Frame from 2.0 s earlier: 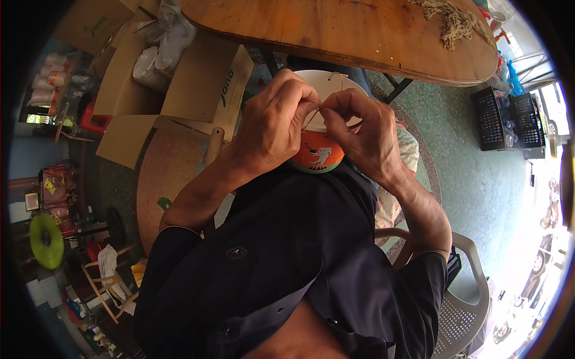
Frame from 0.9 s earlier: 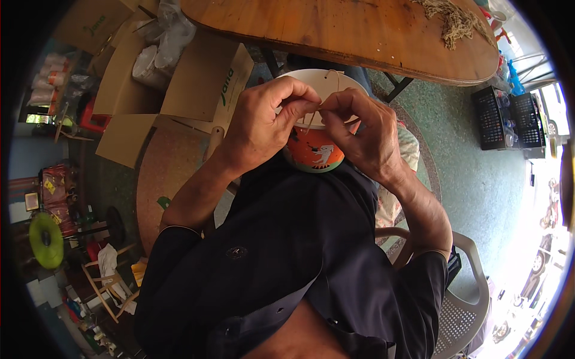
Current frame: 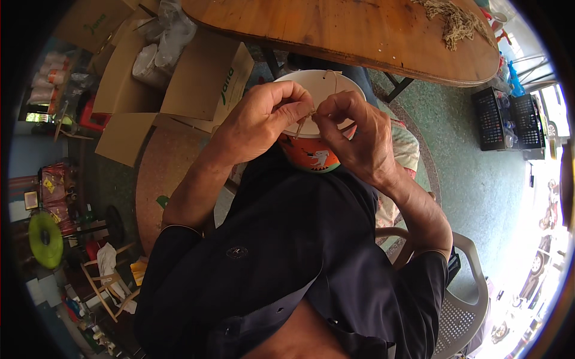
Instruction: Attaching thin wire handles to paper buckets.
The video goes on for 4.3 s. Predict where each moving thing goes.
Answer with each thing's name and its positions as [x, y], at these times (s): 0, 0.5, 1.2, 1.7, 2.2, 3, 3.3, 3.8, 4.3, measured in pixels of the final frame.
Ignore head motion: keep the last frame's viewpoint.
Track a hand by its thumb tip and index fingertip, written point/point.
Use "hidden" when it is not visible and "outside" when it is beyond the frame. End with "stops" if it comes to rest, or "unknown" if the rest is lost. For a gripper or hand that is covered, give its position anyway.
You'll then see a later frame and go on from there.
orange Halloween paper bucket: [316, 124] [316, 124] [316, 124] [316, 124] [316, 124] [323, 120] [324, 118] [288, 99] [310, 74]
thin tan twine handle: [313, 114] [308, 113] [316, 113] [320, 105] [328, 105] [350, 109] [353, 109] [287, 63] [295, 3]
left hand: [311, 104]/[309, 112] [309, 101]/[308, 108] [315, 104]/[315, 102] [306, 97]/[312, 94] [318, 111]/[321, 103] [319, 129]/[312, 128] [316, 137]/[307, 130] [247, 48]/[247, 53] [254, 47]/[254, 39]
right hand: [322, 119]/[328, 108] [320, 120]/[323, 111] [326, 117]/[326, 111] [336, 108]/[337, 104] [338, 110]/[338, 105] [379, 76]/[375, 66] [411, 62]/[403, 53] [332, 154]/[340, 84] [352, 92]/[362, 61]

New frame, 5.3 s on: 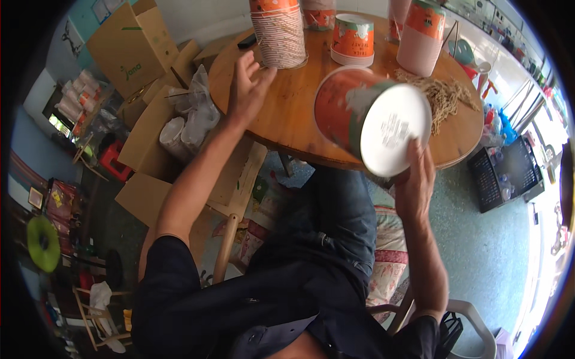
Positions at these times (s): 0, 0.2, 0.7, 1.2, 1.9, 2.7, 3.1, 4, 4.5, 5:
orange Halloween paper bucket: [370, 119] [374, 46] [306, 9] outside outside stops
left hand: [275, 66]/[256, 51] [284, 66]/[266, 52] [256, 20]/[236, 13] outside [320, 34]/[313, 29] [400, 141]/[388, 138] [405, 135]/[388, 137] stops
right hand: [420, 137]/[405, 131] [426, 59]/[408, 60] outside outside [339, 64]/[334, 54] [336, 28]/[344, 28] [348, 37]/[351, 39] [339, 31]/[336, 30] [353, 32]/[345, 32] [383, 58]/[371, 56]

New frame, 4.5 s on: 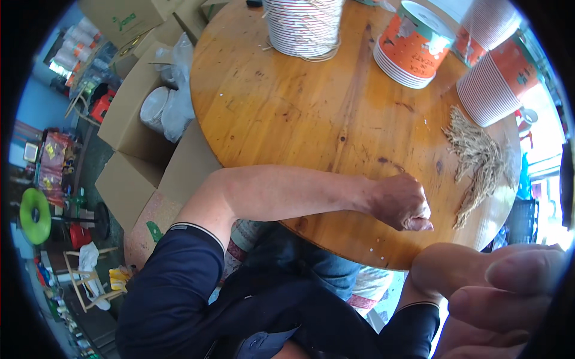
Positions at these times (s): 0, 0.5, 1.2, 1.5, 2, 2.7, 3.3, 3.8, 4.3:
orange Halloween paper bucket: [414, 40] [414, 40] [414, 40] [414, 40] [405, 38] [409, 52] [405, 48] [437, 36] [460, 96]
left hand: [426, 228]/[406, 216] [422, 227]/[403, 217] [426, 230]/[409, 220] [427, 223]/[409, 213] [431, 216]/[415, 205] [421, 143]/[424, 116] [415, 134]/[416, 113] [413, 121]/[414, 108] [410, 94]/[404, 73]
right hand: [471, 198]/[457, 179] [465, 269]/[453, 252] [513, 213]/[501, 190] [473, 35]/[459, 17] [428, 27]/[430, 22] [432, 34]/[434, 28] [421, 30]/[421, 25] [481, 21]/[480, 21] [512, 166]/[507, 153]

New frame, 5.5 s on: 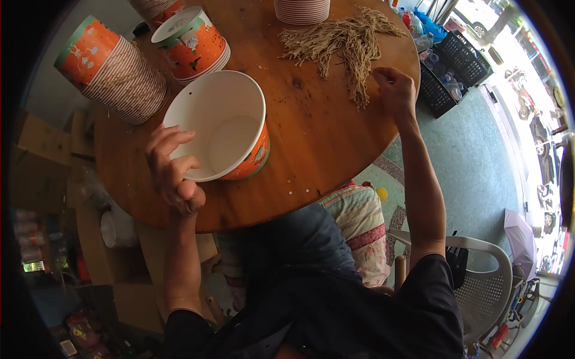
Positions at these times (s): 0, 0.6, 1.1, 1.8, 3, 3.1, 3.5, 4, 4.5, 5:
orange Halloween paper bucket: [218, 126] [223, 126] [223, 126] [223, 126] [262, 216] [279, 271] [292, 285] stops
thin tan twine handle: hidden [372, 87] [358, 137] [333, 183] [360, 219] [364, 251] hidden hidden hidden hidden
left hand: [188, 196]/[190, 163] [183, 201]/[165, 180] [281, 224]/[266, 220] [303, 217]/[309, 215] [263, 279]/[257, 263] [262, 312]/[262, 295] [265, 300]/[271, 288] [266, 293]/[271, 285] [273, 299]/[277, 282] [272, 300]/[264, 288]
right hand: [374, 74]/[372, 69] [378, 91]/[380, 88] [347, 180]/[349, 176] [320, 225]/[322, 219] [347, 250]/[339, 239] [346, 275]/[341, 276] [303, 258]/[296, 259] [306, 257]/[303, 255] [307, 254]/[302, 251] [307, 248]/[303, 245]

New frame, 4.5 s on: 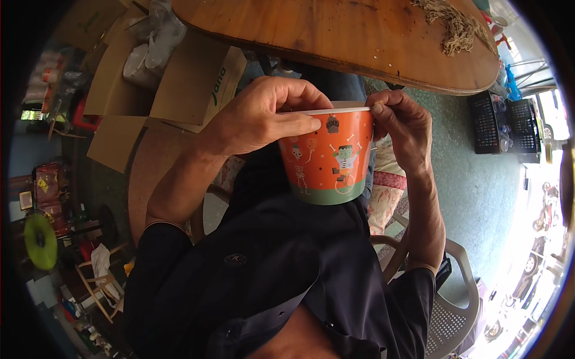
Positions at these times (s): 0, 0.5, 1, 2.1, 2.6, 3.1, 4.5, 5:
orange Halloween paper bucket: [327, 153] [326, 151] [317, 112] [318, 109] [316, 108] [316, 108] [317, 112] [318, 113]
left hand: [318, 121]/[330, 111] [315, 123]/[315, 106] [310, 104]/[312, 89] [334, 153]/[352, 110] [330, 158]/[336, 150] [333, 155]/[334, 151] [334, 157]/[349, 102] [338, 156]/[348, 106]
right hand: [376, 103]/[370, 102] [378, 100]/[371, 100] [409, 98]/[405, 94] [349, 157]/[342, 161] [346, 158]/[337, 163] [344, 159]/[343, 158] [352, 151]/[355, 147] [350, 149]/[354, 145]

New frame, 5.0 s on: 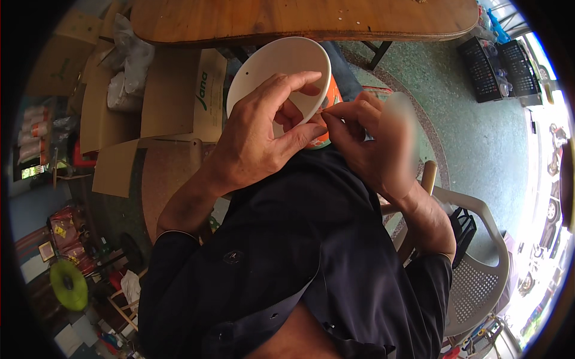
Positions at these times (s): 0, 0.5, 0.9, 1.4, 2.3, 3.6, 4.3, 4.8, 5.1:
orange Halloween paper bucket: [284, 88] [286, 89] [289, 90] [289, 90] [316, 106] stops
thin tan twine handle: [320, 111] [319, 112] [311, 115] [324, 121] [311, 117] [358, 132] [369, 141] [371, 133] [344, 148]
left hand: [320, 128]/[317, 74] [309, 110]/[322, 93] [314, 116]/[325, 104] [315, 119]/[326, 109] [298, 104]/[307, 79] [341, 92]/[346, 108] [370, 135]/[360, 144] [373, 133]/[364, 139] [361, 112]/[367, 102]
right hand: [333, 118]/[334, 113] [333, 122]/[334, 116] [335, 125]/[337, 120] [330, 129]/[336, 130] [343, 108]/[328, 91] [392, 131]/[393, 112] [419, 114]/[407, 110] [374, 147]/[380, 138] [373, 157]/[373, 154]

